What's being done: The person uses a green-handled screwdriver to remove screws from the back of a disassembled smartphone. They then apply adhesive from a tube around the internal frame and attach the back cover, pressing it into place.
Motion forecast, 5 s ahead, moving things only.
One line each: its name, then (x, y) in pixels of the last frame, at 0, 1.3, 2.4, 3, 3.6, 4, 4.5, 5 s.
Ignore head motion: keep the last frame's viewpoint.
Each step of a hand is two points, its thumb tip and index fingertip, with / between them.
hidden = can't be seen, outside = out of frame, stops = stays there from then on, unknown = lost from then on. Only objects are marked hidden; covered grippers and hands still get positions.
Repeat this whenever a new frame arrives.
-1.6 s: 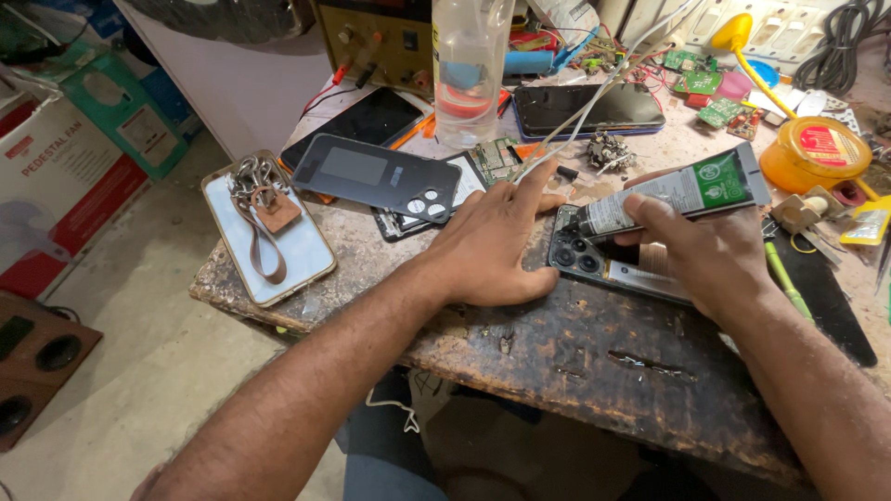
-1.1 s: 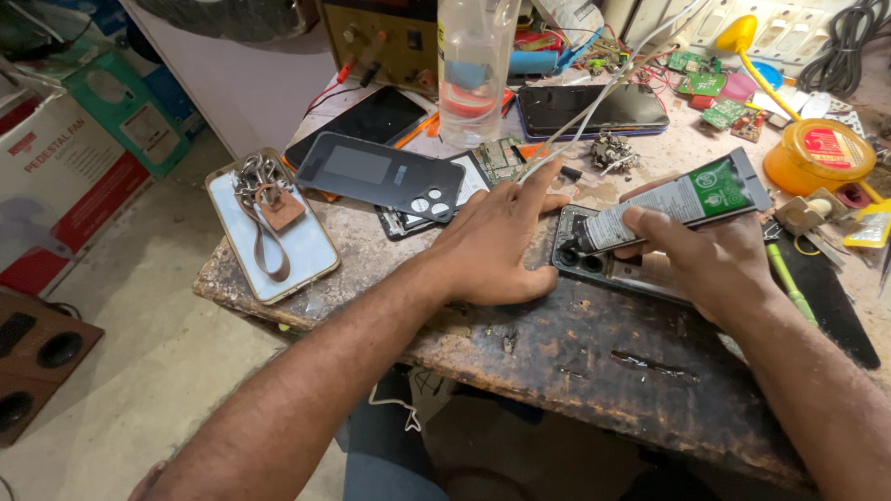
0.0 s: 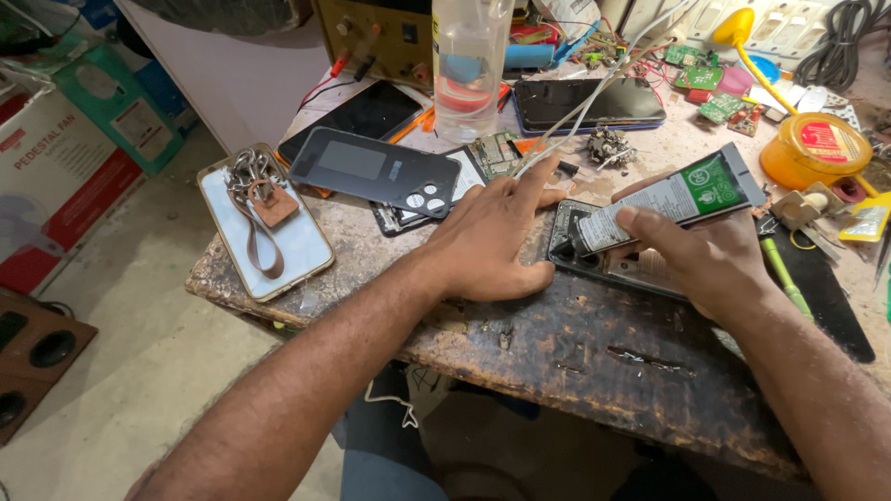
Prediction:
green and silver adhesive tube: (667, 203) (668, 207) (721, 236) (759, 247) (796, 258) (831, 271) (873, 286) outside
right hand: (627, 220)/(624, 209) (623, 228)/(624, 206) (665, 253)/(668, 230) (701, 266)/(707, 239) (736, 274)/(740, 252) (766, 285)/(769, 262) (794, 297)/(799, 274) (834, 305)/(837, 284)

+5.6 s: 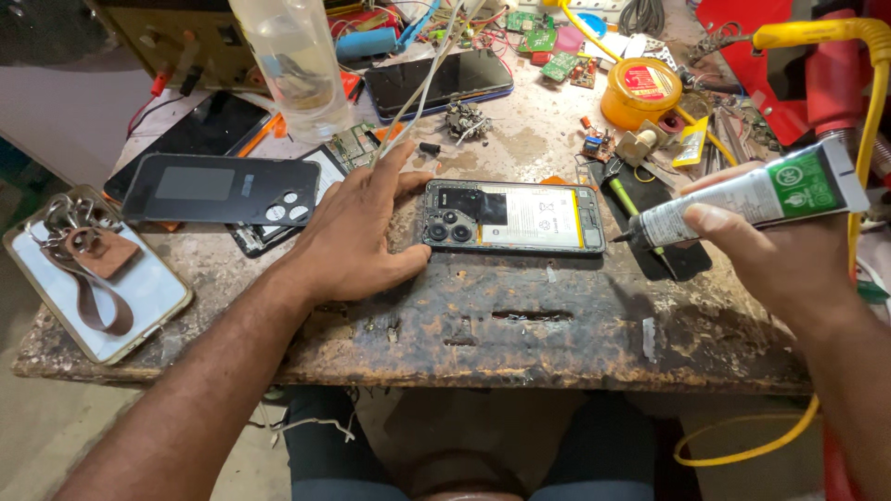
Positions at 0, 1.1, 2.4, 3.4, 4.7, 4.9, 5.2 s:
green and silver adhesive tube: (745, 198) (726, 190) (679, 138) (688, 135) (670, 134) (656, 131) (633, 128)
left hand: (419, 257)/(406, 138) (441, 257)/(404, 137) (432, 256)/(398, 142) stops
right hand: (690, 214)/(691, 195) (674, 205)/(680, 186) (639, 150)/(656, 135) (643, 149)/(662, 134) (627, 148)/(643, 138) (617, 147)/(635, 131) (593, 145)/(611, 126)

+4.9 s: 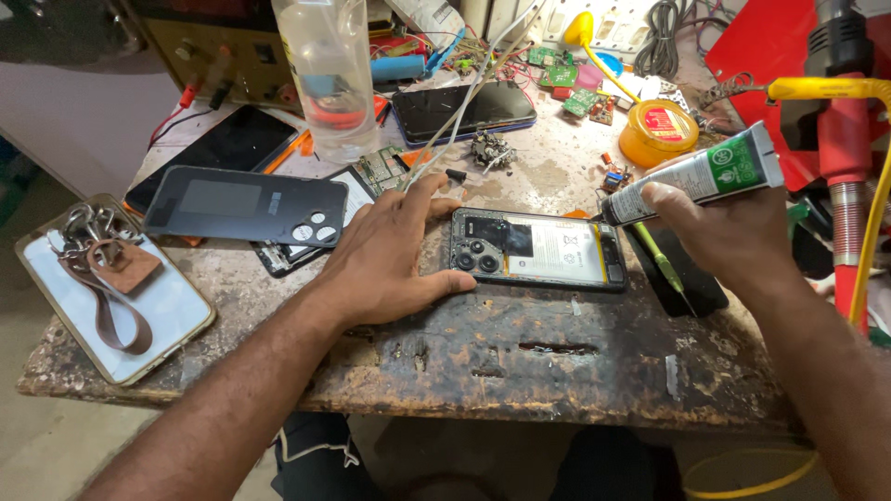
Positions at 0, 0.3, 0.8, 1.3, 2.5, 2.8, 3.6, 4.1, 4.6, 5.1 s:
green and silver adhesive tube: (691, 178) (669, 174) (682, 173) (659, 169) (602, 159) (588, 155) (542, 147) (523, 148) (530, 148) (569, 155)
left hand: (468, 290)/(440, 175) (468, 289)/(438, 176) (467, 289)/(439, 175) (469, 290)/(438, 177) (467, 289)/(437, 174) (464, 286)/(436, 170) (461, 285)/(426, 161) stops
right hand: (651, 191)/(668, 176) (629, 187)/(645, 169) (642, 186)/(653, 172) (621, 186)/(634, 162) (566, 176)/(580, 168) (550, 172)/(565, 162) (505, 165)/(521, 143) (488, 165)/(506, 134) (495, 164)/(521, 127) (532, 171)/(541, 163)

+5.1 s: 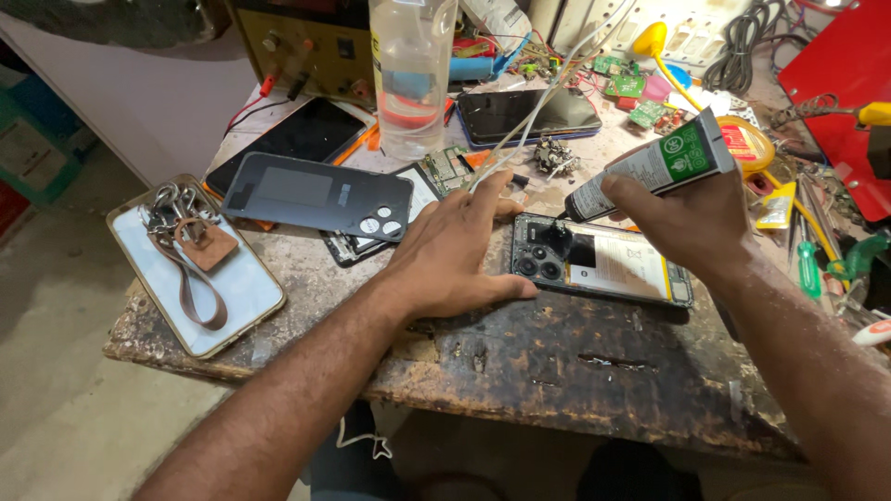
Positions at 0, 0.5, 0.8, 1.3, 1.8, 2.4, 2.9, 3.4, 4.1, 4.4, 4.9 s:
green and silver adhesive tube: (649, 170) (684, 179) (713, 187) (755, 197) (774, 199) (838, 224) outside (871, 273) (826, 268) (811, 282) (831, 286)
left hand: (530, 298)/(502, 169) (528, 298)/(503, 176) (530, 299)/(507, 176) (531, 300)/(510, 178) (534, 300)/(512, 178) (534, 304)/(513, 183) (536, 310)/(513, 180) (510, 223)/(494, 163) (368, 119)/(373, 113) (353, 144)/(336, 109) (366, 278)/(378, 158)
right hand: (607, 183)/(616, 176) (639, 194)/(646, 183) (662, 199)/(681, 183) (694, 208)/(714, 178) (711, 208)/(726, 187) (760, 231)/(778, 220) (837, 272)/(819, 263) outside/(850, 241) (842, 301)/(845, 293) (808, 297)/(813, 297) (821, 310)/(832, 308)

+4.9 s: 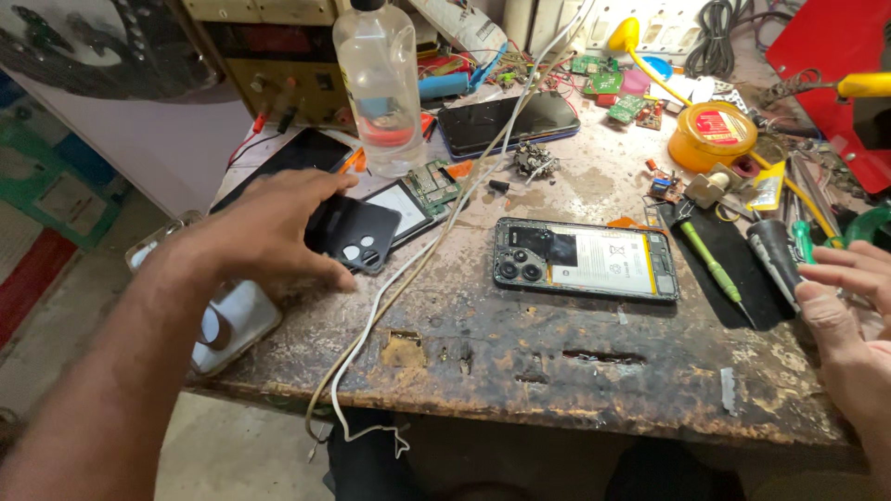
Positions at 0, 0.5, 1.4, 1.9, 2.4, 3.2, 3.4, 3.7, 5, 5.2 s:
teal POCO phone back cover: (317, 223) (325, 170) (603, 253) (589, 263) (584, 265) (599, 196) (596, 209) (600, 226) (585, 222) (585, 216)
smartphone body with rear camera lenses: (585, 260) (585, 260) (585, 260) (585, 260) (583, 266) (596, 198) (592, 212) (596, 230) (583, 230) (582, 223)
left hand: (348, 289)/(354, 176) (329, 157)/(327, 135) (474, 198)/(487, 177) (483, 237)/(481, 207) (505, 238)/(490, 213) (576, 158)/(581, 150) (578, 166)/(580, 152) (595, 179)/(597, 155) (594, 181)/(602, 150) (591, 172)/(595, 144)
right hand: (808, 287)/(821, 284) (820, 285)/(828, 265) (645, 324)/(642, 253) (622, 322)/(604, 249) (616, 315)/(606, 245) (625, 170)/(626, 110) (631, 164)/(615, 145) (650, 148)/(622, 152) (736, 68)/(724, 114) (687, 99)/(699, 76)

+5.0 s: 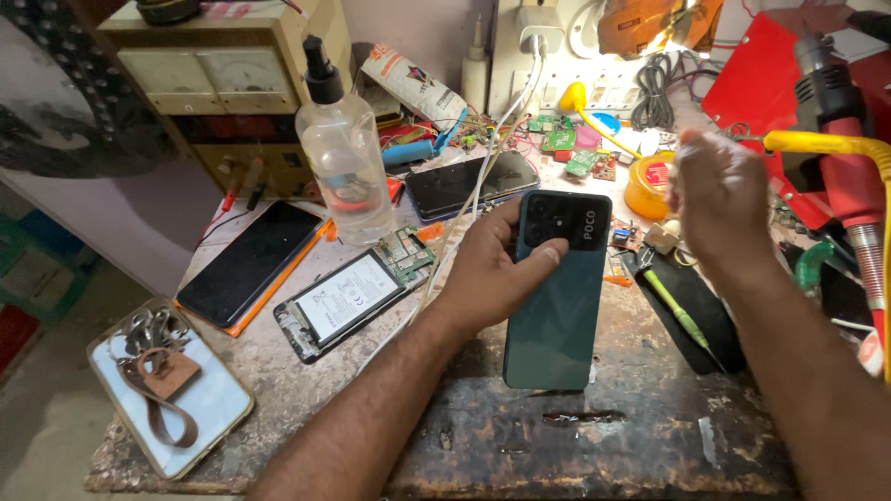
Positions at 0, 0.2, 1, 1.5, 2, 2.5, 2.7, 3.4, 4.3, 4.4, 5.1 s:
teal POCO phone back cover: (555, 291) (555, 284) (551, 288) (559, 294) (581, 240) (482, 210) (475, 218) (528, 249) (543, 267) (541, 270) (556, 291)
smartphone body with rear camera lenses: (555, 292) (555, 286) (551, 289) (559, 295) (581, 242) (483, 212) (475, 219) (528, 251) (543, 269) (542, 271) (556, 292)
left hand: (560, 249)/(564, 218) (556, 241)/(557, 213) (557, 236)/(553, 208) (572, 248)/(563, 208) (579, 262)/(577, 236) (443, 159)/(418, 146) (468, 184)/(442, 163) (538, 216)/(518, 183) (543, 214)/(550, 198) (550, 216)/(557, 202) (561, 225)/(564, 253)
right hand: (678, 137)/(673, 177) (637, 166)/(646, 143) (592, 187)/(575, 192) (559, 192)/(572, 203) (609, 135)/(606, 157) (581, 209)/(556, 212) (542, 228)/(545, 257) (560, 199)/(563, 231) (601, 177)/(591, 178) (594, 179)/(592, 181) (568, 189)/(560, 193)

